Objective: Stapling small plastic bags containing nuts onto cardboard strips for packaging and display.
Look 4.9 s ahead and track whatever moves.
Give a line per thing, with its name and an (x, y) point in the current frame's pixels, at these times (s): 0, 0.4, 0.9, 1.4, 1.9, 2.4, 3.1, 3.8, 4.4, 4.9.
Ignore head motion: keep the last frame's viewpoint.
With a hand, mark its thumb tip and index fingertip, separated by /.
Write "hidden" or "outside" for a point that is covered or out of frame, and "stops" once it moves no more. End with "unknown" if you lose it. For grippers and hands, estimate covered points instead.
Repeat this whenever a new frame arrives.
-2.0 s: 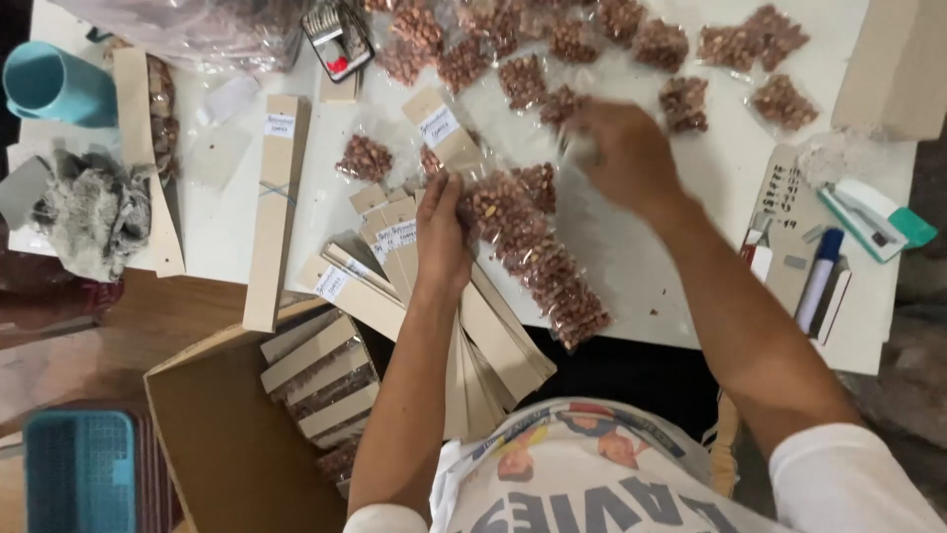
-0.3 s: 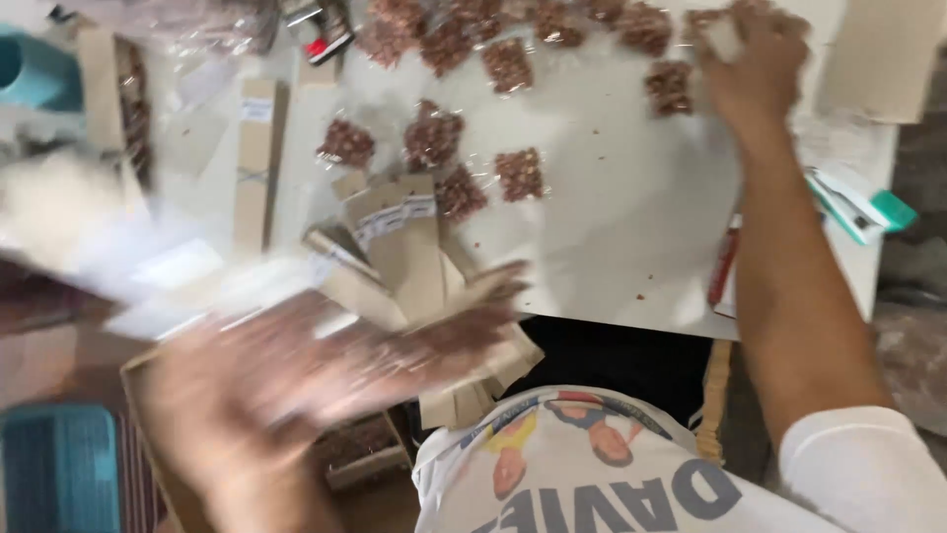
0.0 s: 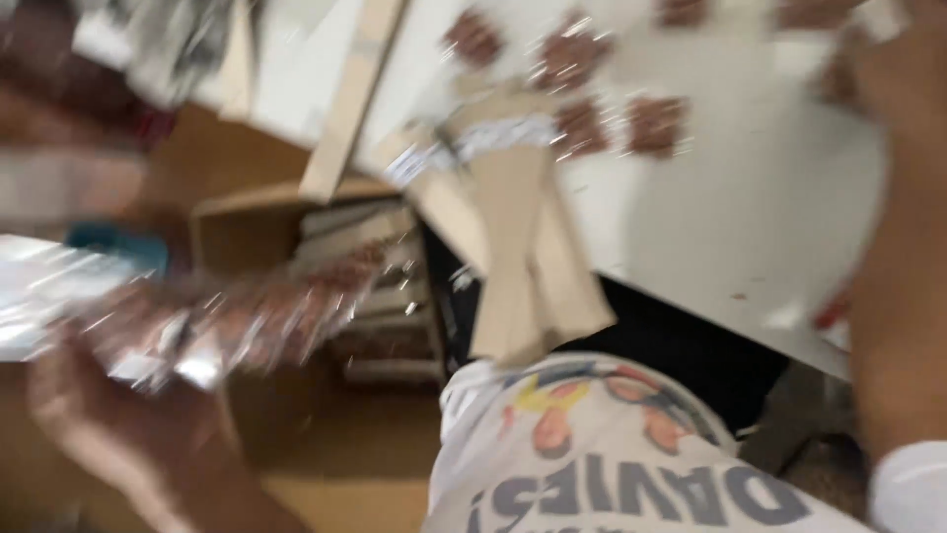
beige stapler: (879, 21) (875, 18) (870, 14) (864, 9) (779, 49) (587, 129) (568, 60) (688, 186) (757, 195) (759, 115)
cardboard strip filled with nut bags: (192, 318) (279, 380) hidden hidden hidden hidden hidden hidden hidden hidden
labelled cardboard strip: hidden (532, 214) (532, 214) (499, 234) (491, 241) (443, 196) (466, 197) (467, 93) (463, 39) outside
small bag of nuts: hidden hidden hidden hidden hidden hidden hidden (664, 101) (664, 101) (636, 133)
small bag of nuts: hidden hidden hidden hidden hidden hidden (810, 158) (823, 159) (841, 155) (841, 155)
small bag of nuts: hidden hidden hidden hidden hidden hidden hidden (700, 136) (746, 140) (762, 132)
left hand: (94, 326)/(114, 321) (246, 388)/(263, 390) (386, 399)/(394, 400) (500, 308)/(487, 275) (486, 319)/(478, 304) (460, 296)/(452, 285) (476, 292)/(469, 280) (497, 235)/(486, 217) (493, 184)/(479, 158) (522, 138)/(528, 123)

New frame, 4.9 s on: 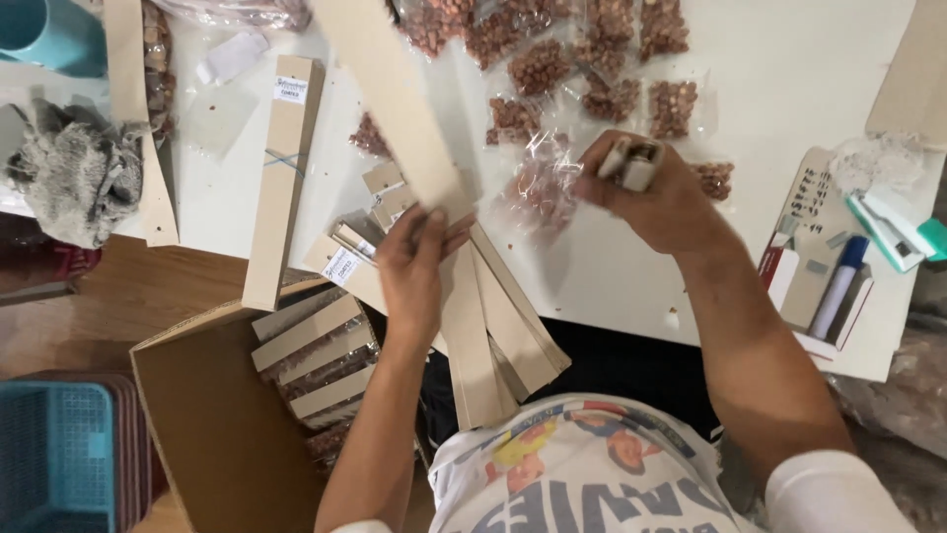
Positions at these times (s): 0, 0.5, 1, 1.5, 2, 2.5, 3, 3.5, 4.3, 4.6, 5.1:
beige stapler: (633, 163) (555, 173) (516, 154) (554, 184) (529, 159) (531, 122) (627, 75) (523, 136) (528, 72) (549, 94) (509, 101)
labelled cardboard strip: (388, 89) (474, 94) (463, 82) (354, 86) (432, 85) (470, 83) (423, 83) (451, 96) (422, 100) (438, 94) (451, 78)
small bag of nuts: (539, 192) (511, 238) (495, 223) (455, 225) hidden hidden hidden hidden hidden hidden hidden
small bag of nuts: (513, 120) (513, 120) (514, 123) (514, 125) (497, 221) (513, 204) (496, 210) hidden hidden hidden hidden
small bag of nuts: hidden hidden hidden hidden hidden hidden (528, 107) (508, 204) (495, 205) (495, 206) hidden
small bag of nuts: hidden hidden hidden hidden hidden hidden hidden hidden (516, 121) (551, 136) (508, 187)
left hand: (437, 219)/(440, 204) (494, 207)/(503, 187) (487, 213)/(468, 204) (429, 209)/(441, 210) (477, 186)/(492, 205) (511, 202)/(522, 194) (466, 179)/(453, 172) (476, 177)/(494, 189) (451, 167)/(458, 192) (461, 165)/(466, 161) (488, 170)/(492, 182)
right hand: (565, 201)/(573, 182) (516, 192)/(529, 153) (527, 80)/(483, 108) (543, 187)/(544, 170) (500, 174)/(515, 168) (534, 59)/(495, 119) (559, 103)/(565, 102) (495, 151)/(510, 136) (509, 75)/(531, 69) (522, 121)/(528, 124) (514, 24)/(473, 74)

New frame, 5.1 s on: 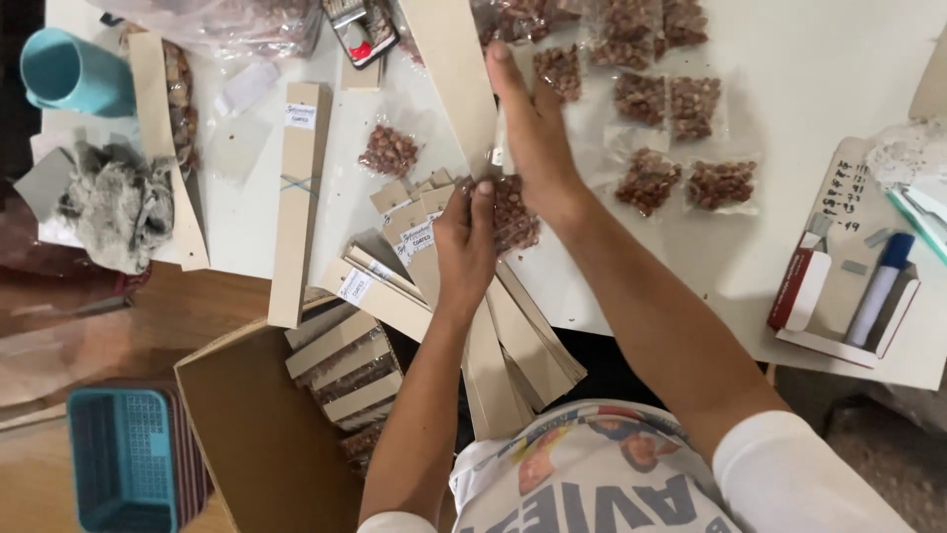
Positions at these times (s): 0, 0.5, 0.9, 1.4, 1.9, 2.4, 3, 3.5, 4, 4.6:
beige stapler: (500, 126) (618, 33) (528, 129) (450, 106) (530, 53) (522, 106) (426, 9) (454, 7) (623, 103) (617, 156)
labelled cardboard strip: (456, 89) (450, 110) (459, 120) (425, 150) (416, 150) (472, 134) (431, 149) (448, 159) (444, 148) (506, 152)
left hand: (487, 191)/(494, 201) (473, 185)/(459, 174) (477, 176)/(498, 186) (458, 209)/(472, 196) (440, 205)/(464, 210) (473, 180)/(494, 198) (451, 193)/(472, 201) (458, 195)/(473, 200) (459, 187)/(477, 194) (505, 187)/(501, 171)
right hand: (497, 54)/(465, 99) (590, 43)/(608, 16) (503, 144)/(518, 140) (418, 89)/(434, 121) (491, 85)/(526, 58) (492, 133)/(512, 108) (400, 18)/outside (457, 32)/outside (608, 114)/(590, 55) (581, 193)/(593, 172)

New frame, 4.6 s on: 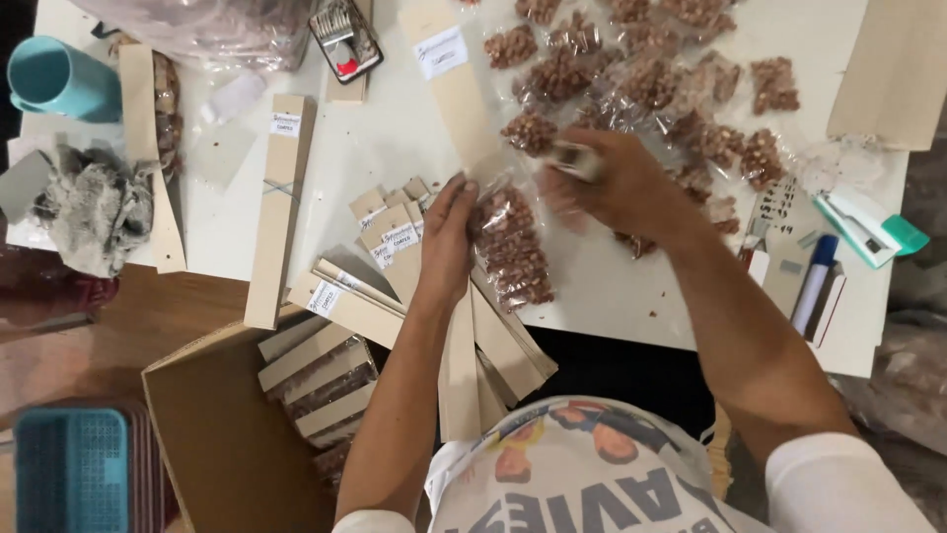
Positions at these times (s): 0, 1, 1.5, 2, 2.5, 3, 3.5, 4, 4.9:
beige stapler: (576, 158) (644, 91) (542, 122) (560, 123) (690, 93) (574, 80) (572, 148) (539, 128) (629, 144)
labelled cardboard strip: (476, 155) (486, 168) (504, 165) (535, 188) (509, 184) (536, 186) (507, 198) (526, 204) (471, 258)
left hand: (475, 186)/(472, 175) (479, 180)/(462, 168) (496, 172)/(508, 202) (531, 199)/(527, 231) (488, 170)/(478, 157) (511, 166)/(515, 201) (485, 170)/(504, 172) (477, 156)/(519, 160) (445, 278)/(456, 314)
right hand: (544, 192)/(554, 173) (630, 109)/(648, 74) (512, 147)/(538, 145) (584, 68)/(540, 128) (631, 114)/(629, 125) (543, 87)/(545, 108) (550, 143)/(588, 122) (535, 147)/(533, 123) (646, 81)/(572, 112)

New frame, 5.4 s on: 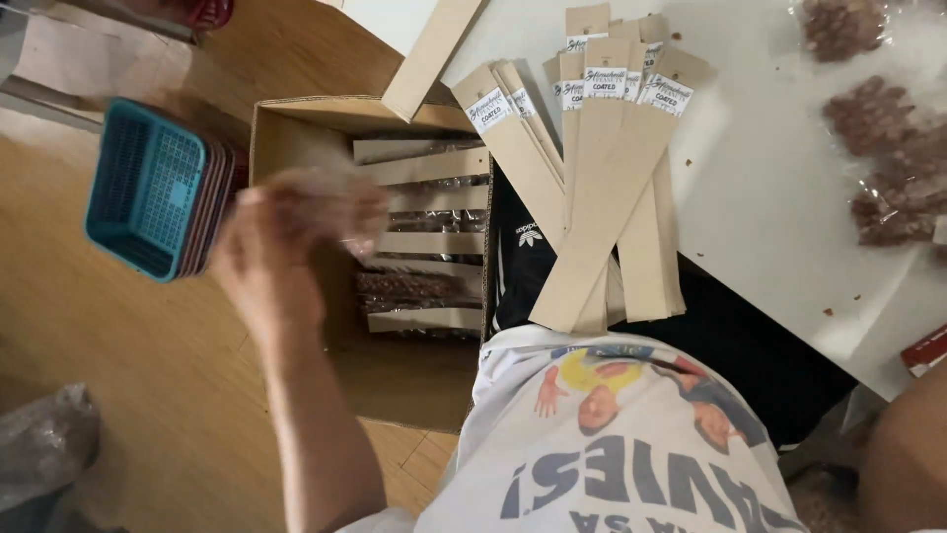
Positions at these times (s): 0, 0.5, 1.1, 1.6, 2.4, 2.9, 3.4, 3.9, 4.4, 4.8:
beige stapler: hidden hidden outside (787, 45) (899, 59) outside outside outside outside (723, 5)
labelled cardboard strip: (618, 192) (611, 187) (606, 147) (616, 162) outside outside outside outside outside outside
small bag of nuts: hidden hidden (735, 46) (735, 46) (744, 128) (740, 76) (709, 92) hidden hidden hidden
small bag of nuts: hidden hidden hidden hidden hidden hidden hidden (733, 58) (688, 92) (631, 82)
left hand: (257, 189)/(295, 180) (583, 290)/(555, 236) (541, 260)/(525, 273) (535, 247)/(519, 271) (829, 34)/(829, 58) (788, 29)/(779, 25) (739, 30)/(732, 53) outside/(761, 39) (694, 58)/(691, 85) (618, 30)/(615, 18)

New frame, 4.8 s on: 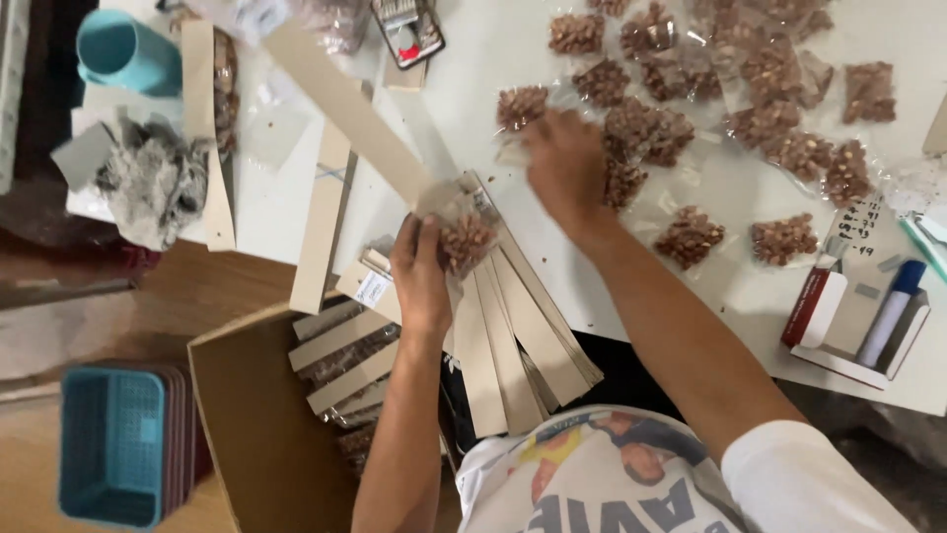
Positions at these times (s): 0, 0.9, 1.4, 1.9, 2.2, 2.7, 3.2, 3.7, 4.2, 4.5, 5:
beige stapler: (515, 150) (526, 140) (554, 161) (696, 191) (634, 202) (616, 189) (682, 171) (674, 156) (625, 198) (668, 197) (691, 185)
labelled cardboard strip: (355, 126) (460, 102) (472, 101) (546, 139) (519, 132) (523, 144) (532, 115) (535, 114) (556, 125) (568, 127) (549, 141)
small bag of nuts: (521, 108) (515, 231) (549, 251) (568, 287) (555, 300) (545, 301) (605, 289) (613, 270) (572, 266) (580, 258) (572, 245)
left hand: (434, 214)/(434, 199) (498, 209)/(510, 199) (522, 217)/(528, 236) (556, 252)/(574, 256) (552, 266)/(552, 268) (548, 258)/(544, 282) (578, 256)/(583, 278) (583, 232)/(585, 281) (579, 239)/(581, 264) (582, 229)/(567, 214) (548, 201)/(542, 197)
right hand: (536, 151)/(531, 131) (519, 78)/(533, 138) (540, 134)/(542, 146) (807, 172)/(756, 167) (755, 259)/(736, 255) (882, 286)/(885, 284) (704, 213)/(718, 211) (726, 159)/(737, 152) (631, 194)/(612, 222) (665, 217)/(654, 183) (715, 208)/(706, 179)

